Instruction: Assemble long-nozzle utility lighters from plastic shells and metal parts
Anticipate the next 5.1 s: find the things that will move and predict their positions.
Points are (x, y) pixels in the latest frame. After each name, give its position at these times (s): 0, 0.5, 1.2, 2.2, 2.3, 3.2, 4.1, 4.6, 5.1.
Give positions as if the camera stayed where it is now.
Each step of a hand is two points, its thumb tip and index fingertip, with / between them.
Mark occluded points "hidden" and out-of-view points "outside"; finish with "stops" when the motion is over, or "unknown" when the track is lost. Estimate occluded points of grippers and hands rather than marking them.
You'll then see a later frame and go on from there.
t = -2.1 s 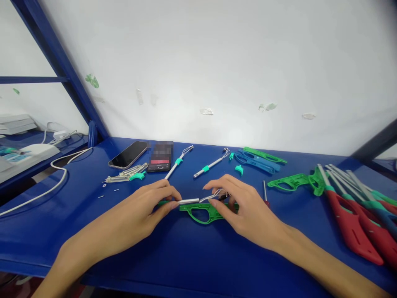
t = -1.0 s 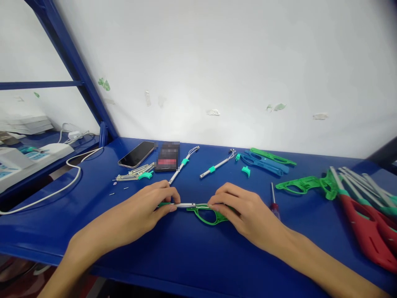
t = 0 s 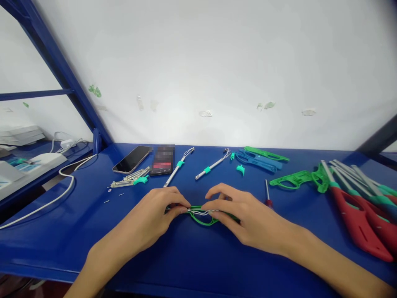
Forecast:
left hand: (187, 206)/(193, 213) (186, 205)/(192, 213) (188, 206)/(198, 210) (171, 211)/(207, 210) (170, 212)/(208, 212) (172, 209)/(204, 210) (178, 206)/(204, 205) (173, 208)/(201, 211) (168, 209)/(201, 209)
right hand: (212, 212)/(201, 213) (214, 205)/(208, 203) (214, 203)/(210, 202) (213, 200)/(210, 200) (213, 199)/(210, 200) (217, 198)/(215, 205) (218, 210)/(218, 210) (221, 209)/(217, 215) (220, 210)/(212, 213)

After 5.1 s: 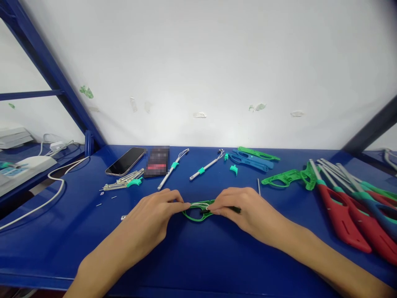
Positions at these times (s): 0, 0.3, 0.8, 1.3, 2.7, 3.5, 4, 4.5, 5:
green plastic lighter shell half: (212, 209) (213, 210) (214, 212) (215, 224) (218, 231) stops
metal nozzle tube with teal collar and white wires: (163, 211) (163, 211) (163, 211) (164, 214) (165, 221) (164, 220) (165, 222) (161, 226) (161, 226)
left hand: (162, 211)/(195, 210) (161, 212)/(198, 212) (162, 211)/(198, 213) (162, 217)/(198, 223) (194, 219)/(198, 226) (194, 219)/(197, 227) (194, 222)/(200, 228) (194, 220)/(198, 229) (195, 220)/(196, 230)
right hand: (214, 210)/(205, 214) (210, 215)/(206, 218) (215, 201)/(214, 211) (214, 220)/(215, 229) (215, 227)/(219, 232) (213, 226)/(214, 227) (209, 229)/(207, 226) stops

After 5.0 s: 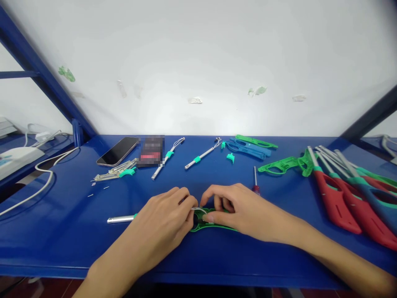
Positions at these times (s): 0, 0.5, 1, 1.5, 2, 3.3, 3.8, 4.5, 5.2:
green plastic lighter shell half: (212, 220) (212, 221) (211, 220) (211, 220) (211, 219) (209, 221) (209, 224) (211, 228) (211, 229)
left hand: (189, 208)/(190, 218) (187, 208)/(192, 216) (184, 206)/(192, 213) (184, 206)/(192, 210) (179, 206)/(193, 210) (175, 211)/(182, 217) (173, 216)/(178, 223) (181, 225)/(182, 226) (181, 223)/(185, 229)
right hand: (202, 219)/(202, 213) (203, 218)/(205, 209) (207, 206)/(202, 215) (209, 208)/(201, 216) (208, 207)/(207, 215) (214, 211)/(214, 217) (212, 213)/(214, 218) (212, 217)/(213, 222) (217, 219)/(222, 228)

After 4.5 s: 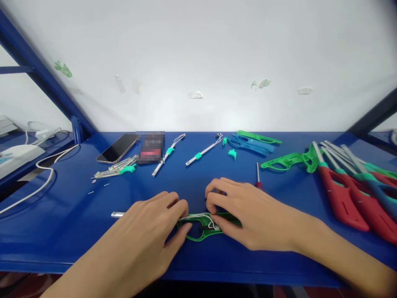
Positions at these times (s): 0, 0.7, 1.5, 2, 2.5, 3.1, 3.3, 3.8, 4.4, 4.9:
green plastic lighter shell half: (212, 225) (213, 226) (215, 228) (213, 225) (213, 227) (213, 227) (213, 226) (212, 218) (212, 207) (216, 206)
metal nozzle tube with teal collar and white wires: (157, 216) (157, 217) (159, 217) (157, 216) (158, 212) (163, 211) (163, 211) (163, 209) (162, 201) (165, 200)
left hand: (182, 222)/(184, 223) (182, 220)/(186, 226) (182, 222)/(190, 221) (165, 214)/(177, 223) (166, 208)/(170, 232) (161, 217)/(179, 214) (160, 219)/(181, 213) (163, 212)/(178, 210) (162, 201)/(182, 208) (157, 201)/(180, 203)
right hand: (214, 214)/(215, 219) (219, 217)/(224, 225) (220, 218)/(224, 225) (220, 215)/(225, 222) (220, 216)/(226, 219) (201, 259)/(189, 221) (202, 258)/(187, 221) (205, 233)/(189, 196) (210, 216)/(201, 202) (210, 214)/(198, 200)

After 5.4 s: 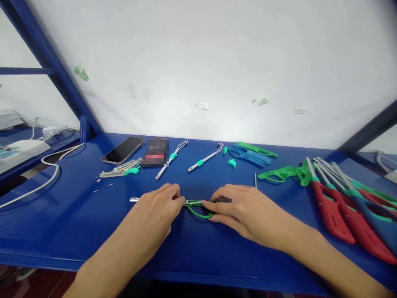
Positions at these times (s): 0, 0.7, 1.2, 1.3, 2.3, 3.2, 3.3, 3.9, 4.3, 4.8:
small teal plastic trigger: (133, 171) (133, 171) (133, 171) (133, 171) (133, 171) (133, 171) (133, 171) (133, 183) (166, 188) (206, 210)
left hand: (161, 205)/(183, 204) (161, 209)/(184, 208) (162, 208)/(183, 208) (162, 208)/(183, 207) (162, 206)/(183, 205) (122, 168)/(130, 164) (121, 169)/(127, 164) (136, 178)/(133, 181) (167, 190)/(176, 179) (186, 208)/(213, 205)
right hand: (212, 217)/(201, 207) (212, 217)/(201, 210) (212, 217)/(202, 212) (213, 216)/(203, 211) (211, 217)/(202, 209) (209, 226)/(209, 209) (211, 227)/(213, 216) (243, 206)/(244, 225) (222, 202)/(224, 204) (217, 211)/(221, 212)

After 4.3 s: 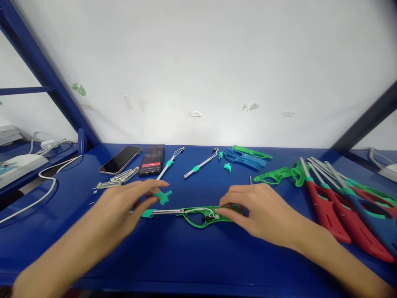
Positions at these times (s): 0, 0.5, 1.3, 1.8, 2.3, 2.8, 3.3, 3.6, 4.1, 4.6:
metal nozzle tube with teal collar and white wires: (161, 212) (162, 212) (161, 213) (161, 212) (161, 210) (162, 209) (163, 208) (164, 208) (165, 206) (167, 204)
small teal plastic trigger: (163, 197) (204, 216) (204, 220) (204, 221) (204, 220) (203, 219) (202, 220) (203, 219) (202, 219) (196, 204)
left hand: (163, 198)/(172, 187) (184, 216)/(210, 212) (193, 215)/(201, 223) (191, 216)/(199, 223) (188, 215)/(199, 221) (187, 214)/(198, 221) (185, 214)/(198, 219) (187, 212)/(200, 218) (191, 213)/(198, 221) (187, 201)/(197, 202)
right hand: (218, 208)/(221, 210) (214, 217)/(218, 218) (214, 213)/(214, 218) (212, 218)/(214, 219) (212, 217)/(213, 218) (211, 216)/(211, 218) (212, 220)/(207, 218) (210, 224)/(210, 219) (208, 224)/(214, 218) (208, 214)/(210, 214)

